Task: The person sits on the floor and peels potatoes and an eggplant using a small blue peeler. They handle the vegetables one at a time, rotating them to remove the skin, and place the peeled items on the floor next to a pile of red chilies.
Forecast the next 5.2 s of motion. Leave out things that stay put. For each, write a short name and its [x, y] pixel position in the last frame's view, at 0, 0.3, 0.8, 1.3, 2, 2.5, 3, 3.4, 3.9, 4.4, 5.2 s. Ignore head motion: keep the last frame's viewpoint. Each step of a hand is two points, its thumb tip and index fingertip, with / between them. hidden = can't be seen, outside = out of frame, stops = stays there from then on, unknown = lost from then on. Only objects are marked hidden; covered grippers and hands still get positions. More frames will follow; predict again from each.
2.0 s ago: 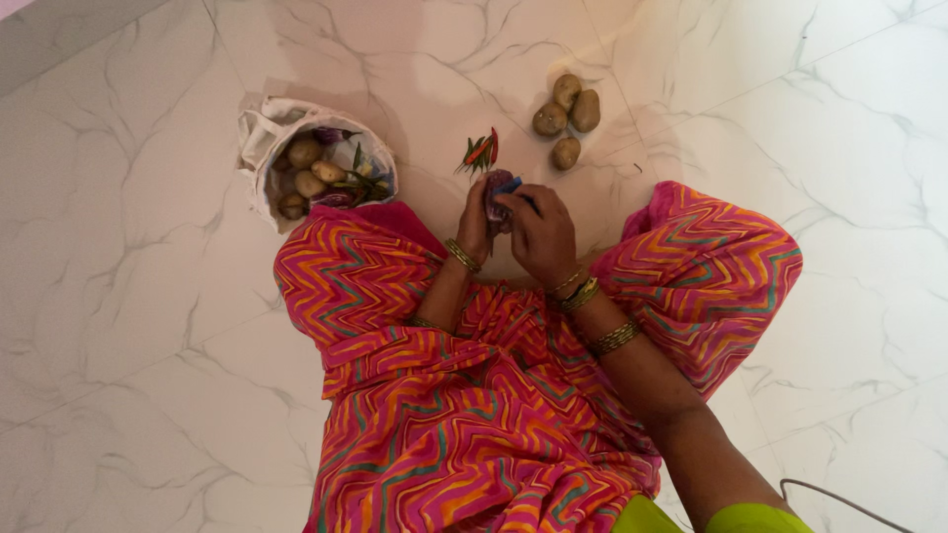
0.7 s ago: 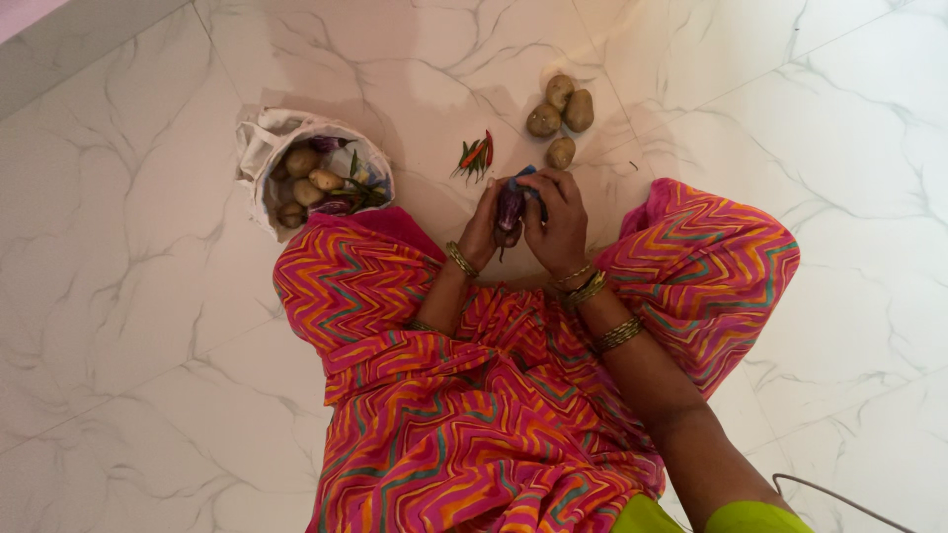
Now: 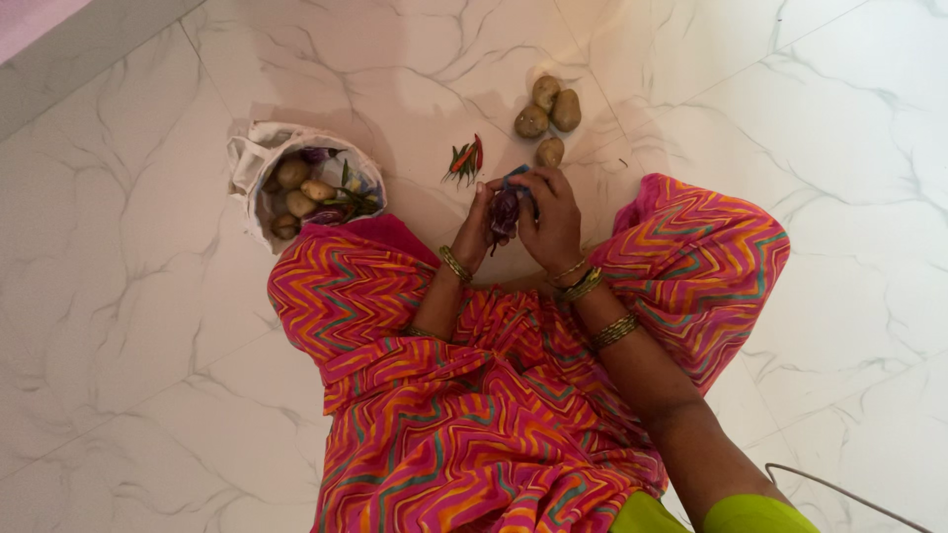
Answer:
small purple striped eggplant: [504, 210] [488, 215] [502, 216] [490, 216] [490, 213] [498, 215] [484, 211] [499, 210] [486, 204] [483, 201] [479, 210]
small blue peeler: [518, 178] [494, 187] [505, 191] [497, 188] [500, 187] [501, 187] [487, 184] [502, 176] [491, 185] [501, 182] [488, 183]
left hand: [477, 183]/[515, 184] [470, 180]/[504, 183] [488, 189]/[512, 195] [476, 184]/[498, 193] [481, 186]/[491, 194] [494, 193]/[500, 200] [455, 180]/[498, 176] [473, 188]/[502, 173] [469, 188]/[487, 179] stops
right hand: [526, 196]/[516, 179] [504, 216]/[493, 199] [518, 201]/[511, 187] [505, 213]/[496, 198] [512, 203]/[502, 190] [516, 205]/[505, 185] [498, 222]/[484, 196] [518, 216]/[497, 187] [504, 223]/[485, 198] [519, 207]/[503, 178] [503, 223]/[488, 190]

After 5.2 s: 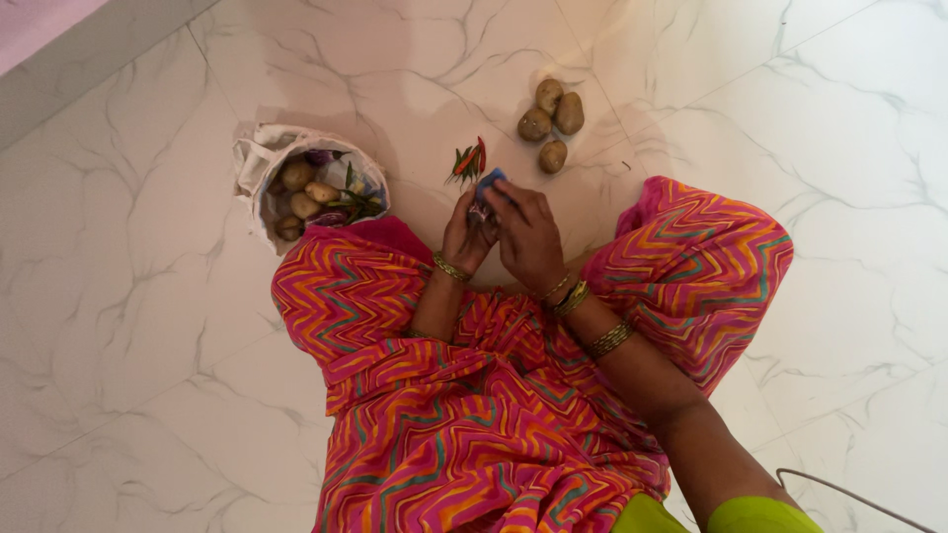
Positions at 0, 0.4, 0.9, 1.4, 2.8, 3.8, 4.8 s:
small purple striped eggplant: [481, 210] [497, 207] [493, 220] [482, 218] [493, 218] [475, 197] [500, 213]
small blue peeler: [490, 184] [510, 184] [496, 192] [487, 193] [495, 187] [500, 190] [509, 187]
left hand: [470, 187]/[495, 184] [480, 193]/[505, 199] [481, 197]/[507, 203] [474, 191]/[503, 188] [480, 195]/[506, 199] [461, 186]/[489, 180] [486, 189]/[510, 188]
right hand: [505, 223]/[490, 191] [529, 201]/[515, 172] [518, 219]/[500, 191] [503, 221]/[484, 199] [515, 218]/[495, 192] [515, 210]/[499, 184] [527, 201]/[510, 178]

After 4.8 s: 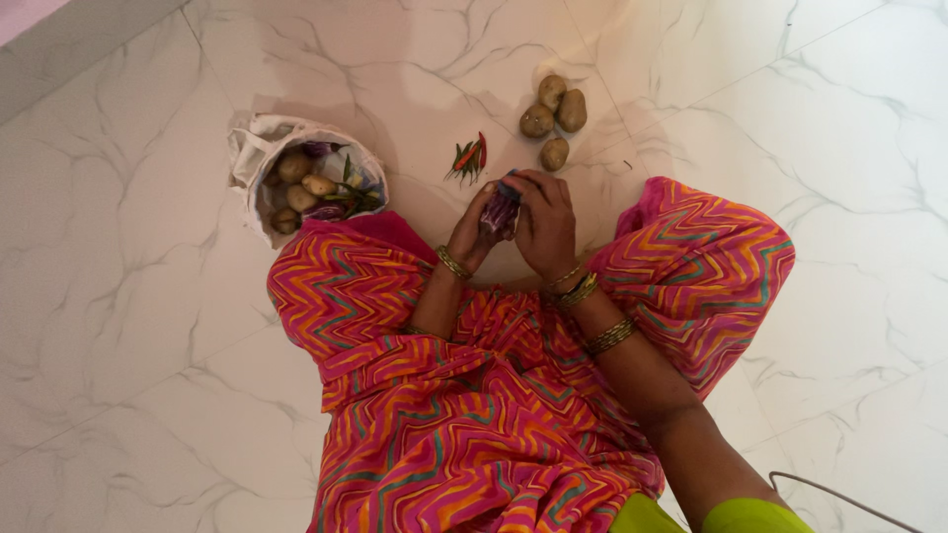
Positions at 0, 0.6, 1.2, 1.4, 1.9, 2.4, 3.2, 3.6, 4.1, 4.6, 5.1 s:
small purple striped eggplant: [499, 212] [495, 220] [491, 219] [501, 217] [496, 221] [481, 212] [478, 206] [507, 217] [485, 225] [495, 216] [485, 227]
small blue peeler: [508, 185] [495, 190] [500, 189] [510, 188] [503, 190] [494, 191] [492, 197] [519, 188] [491, 197] [506, 192] [485, 195]
left hand: [485, 187]/[509, 186] [483, 188]/[511, 189] [476, 189]/[504, 192] [485, 190]/[513, 205] [482, 193]/[509, 198] [465, 191]/[494, 186] [460, 188]/[489, 183] [488, 195]/[516, 191] [472, 185]/[506, 193] [477, 187]/[512, 203] [471, 194]/[502, 197]
right hand: [526, 200]/[509, 176] [515, 216]/[498, 188] [510, 219]/[494, 198] [528, 201]/[513, 184] [513, 221]/[498, 201] [507, 220]/[496, 199] [505, 225]/[489, 205] [534, 196]/[521, 178] [500, 231]/[486, 211] [524, 206]/[509, 184] [493, 222]/[489, 204]

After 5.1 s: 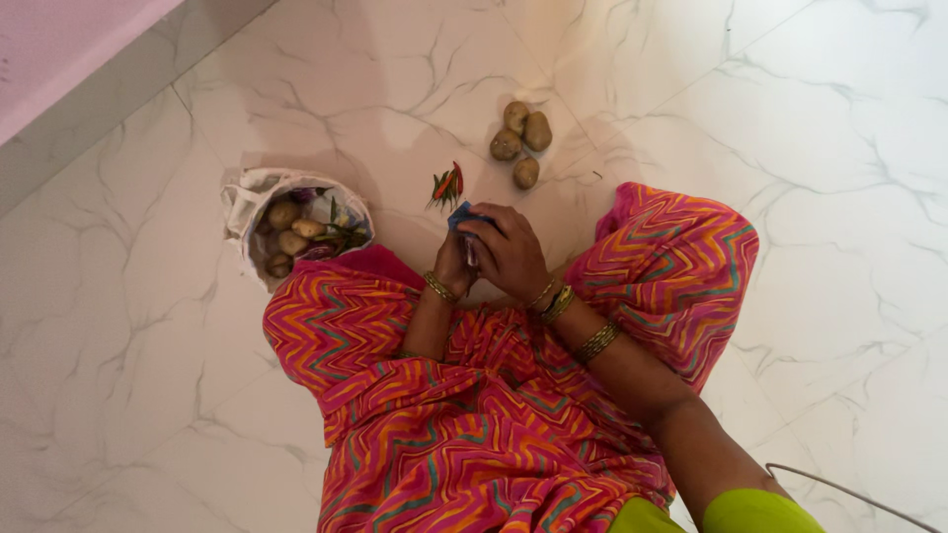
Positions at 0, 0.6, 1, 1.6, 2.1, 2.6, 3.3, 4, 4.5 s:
small purple striped eggplant: [471, 247] [490, 235] [477, 227] [488, 229] [478, 232] [480, 234] [480, 239] [408, 233] [357, 230]
small blue peeler: [462, 216] [480, 213] [469, 210] [490, 201] [488, 207] [487, 208] [489, 212] [509, 194] [506, 190]
left hand: [455, 217]/[485, 216] [467, 226]/[478, 200] [461, 218]/[475, 201] [477, 226]/[490, 208] [490, 234]/[485, 201] [486, 232]/[488, 209] [478, 223]/[490, 205] [354, 199]/[324, 181] [468, 186]/[461, 181]
right hand: [472, 242]/[466, 224] [505, 236]/[479, 204] [492, 235]/[472, 210] [509, 216]/[493, 192] [508, 214]/[492, 199] [507, 214]/[490, 200] [509, 222]/[494, 204] [529, 208]/[514, 191] [524, 205]/[511, 187]

